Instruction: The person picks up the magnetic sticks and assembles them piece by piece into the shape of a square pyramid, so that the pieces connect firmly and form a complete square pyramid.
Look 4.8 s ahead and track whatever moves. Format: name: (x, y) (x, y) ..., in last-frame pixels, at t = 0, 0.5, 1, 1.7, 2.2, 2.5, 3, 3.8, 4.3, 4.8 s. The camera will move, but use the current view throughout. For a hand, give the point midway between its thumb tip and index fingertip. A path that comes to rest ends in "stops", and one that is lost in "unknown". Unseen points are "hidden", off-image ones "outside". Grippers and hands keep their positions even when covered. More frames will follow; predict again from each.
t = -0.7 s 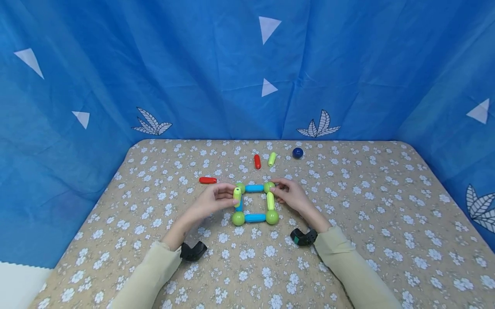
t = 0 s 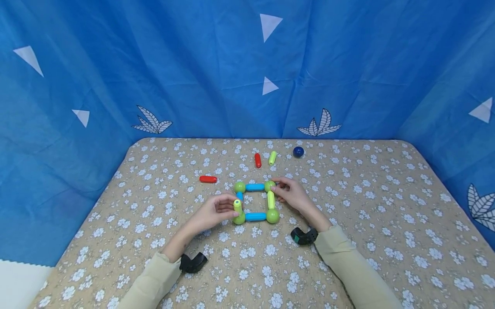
square frame of magnetic sticks and green balls: (255, 202) (255, 202) (255, 202) (256, 205) (263, 204) (267, 204) stops
lime green magnetic stick: (237, 209) (238, 208) (238, 208) (241, 213) (267, 218) (282, 215) (285, 212) stops
left hand: (238, 211) (239, 207) (239, 182) (239, 191) (243, 207) (249, 215) (250, 213) (260, 157) (260, 158) (252, 159)
right hand: (270, 185) (271, 184) (274, 211) (273, 216) (284, 198) (283, 189) stops

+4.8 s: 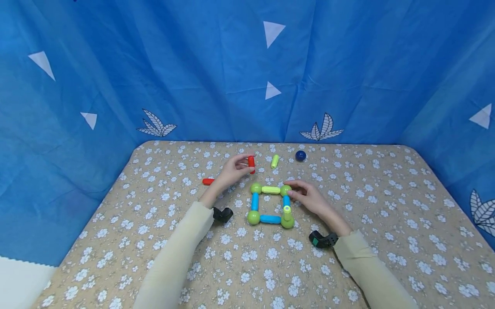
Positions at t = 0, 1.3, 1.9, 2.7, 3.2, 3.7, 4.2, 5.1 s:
lime green magnetic stick: (287, 214) (287, 214) (287, 214) (288, 214) (292, 208) (293, 190) stops
red magnetic stick: (251, 164) (254, 206) (256, 207) (255, 210) (263, 222) (285, 218) (291, 217) (289, 216)
left hand: (254, 162) (258, 208) (253, 202) (257, 189) (249, 204) (254, 218) (254, 215) (275, 157)
right hand: (286, 188) (286, 187) (288, 187) (290, 224) (294, 216) (294, 196) stops

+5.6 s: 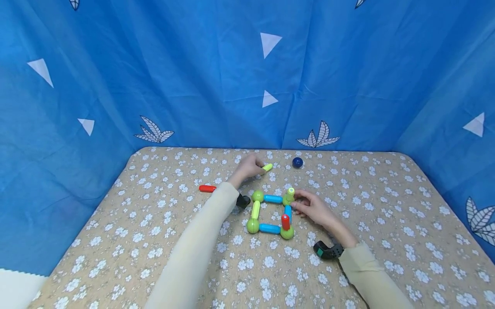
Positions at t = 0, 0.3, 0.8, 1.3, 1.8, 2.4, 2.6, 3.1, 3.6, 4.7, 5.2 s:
lime green magnetic stick: (290, 194) (290, 194) (290, 194) (290, 194) (290, 194) (290, 194) (290, 194) (290, 194) (287, 193) (250, 196) (251, 196)
red magnetic stick: (285, 222) (285, 222) (285, 222) (285, 222) (285, 222) (285, 222) (285, 222) (285, 222) (287, 221) (280, 198) (281, 201)
lime green magnetic stick: (266, 168) (259, 166) (250, 189) (252, 212) (253, 216) (254, 216) (254, 216) (254, 216) (254, 217) (283, 230) (280, 232)
left hand: (264, 170) (257, 170) (250, 195) (252, 217) (254, 221) (254, 221) (246, 207) (260, 193) (258, 197) (248, 235) (247, 234)
right hand: (291, 201) (291, 201) (292, 201) (292, 202) (291, 201) (292, 200) (295, 201) (289, 230) (287, 231) (279, 202) (280, 204)

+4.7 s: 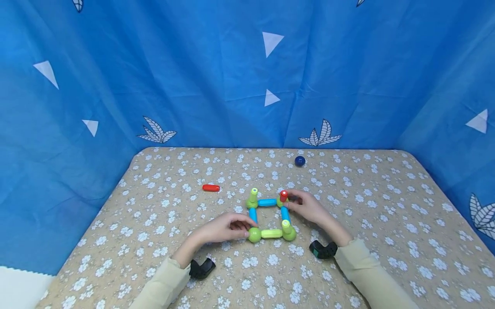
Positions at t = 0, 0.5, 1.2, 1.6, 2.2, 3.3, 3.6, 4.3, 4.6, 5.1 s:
red magnetic stick: (211, 188) (211, 188) (211, 188) (210, 190) (232, 202) (255, 220) (255, 220) (254, 220) (254, 220) (258, 218)
left hand: (252, 233) (251, 232) (216, 184) (215, 191) (234, 201) (257, 224) (256, 226) (256, 226) (256, 226) (260, 220)
right hand: (283, 200) (284, 202) (286, 201) (286, 201) (286, 201) (286, 201) (291, 201) (280, 230) (281, 229) (279, 223)

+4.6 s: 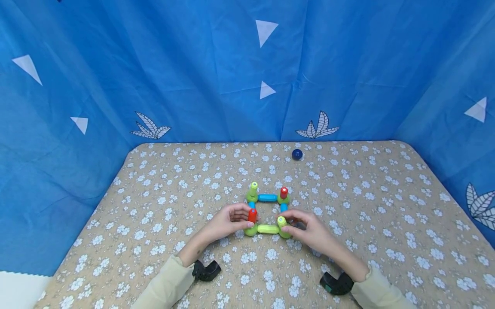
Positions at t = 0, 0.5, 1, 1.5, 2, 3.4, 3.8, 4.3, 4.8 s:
lime green magnetic stick: (254, 189) (254, 189) (254, 189) (254, 189) (254, 189) (259, 198) stops
lime green magnetic stick: (282, 223) (279, 216) stops
left hand: (253, 222) (258, 216) (262, 215) (261, 214) (254, 187) (261, 198) (260, 196) (260, 215) (262, 214)
right hand: (279, 225) (277, 219) (276, 217) (276, 216) (282, 190) (274, 198) (274, 197) (300, 150) (290, 158)

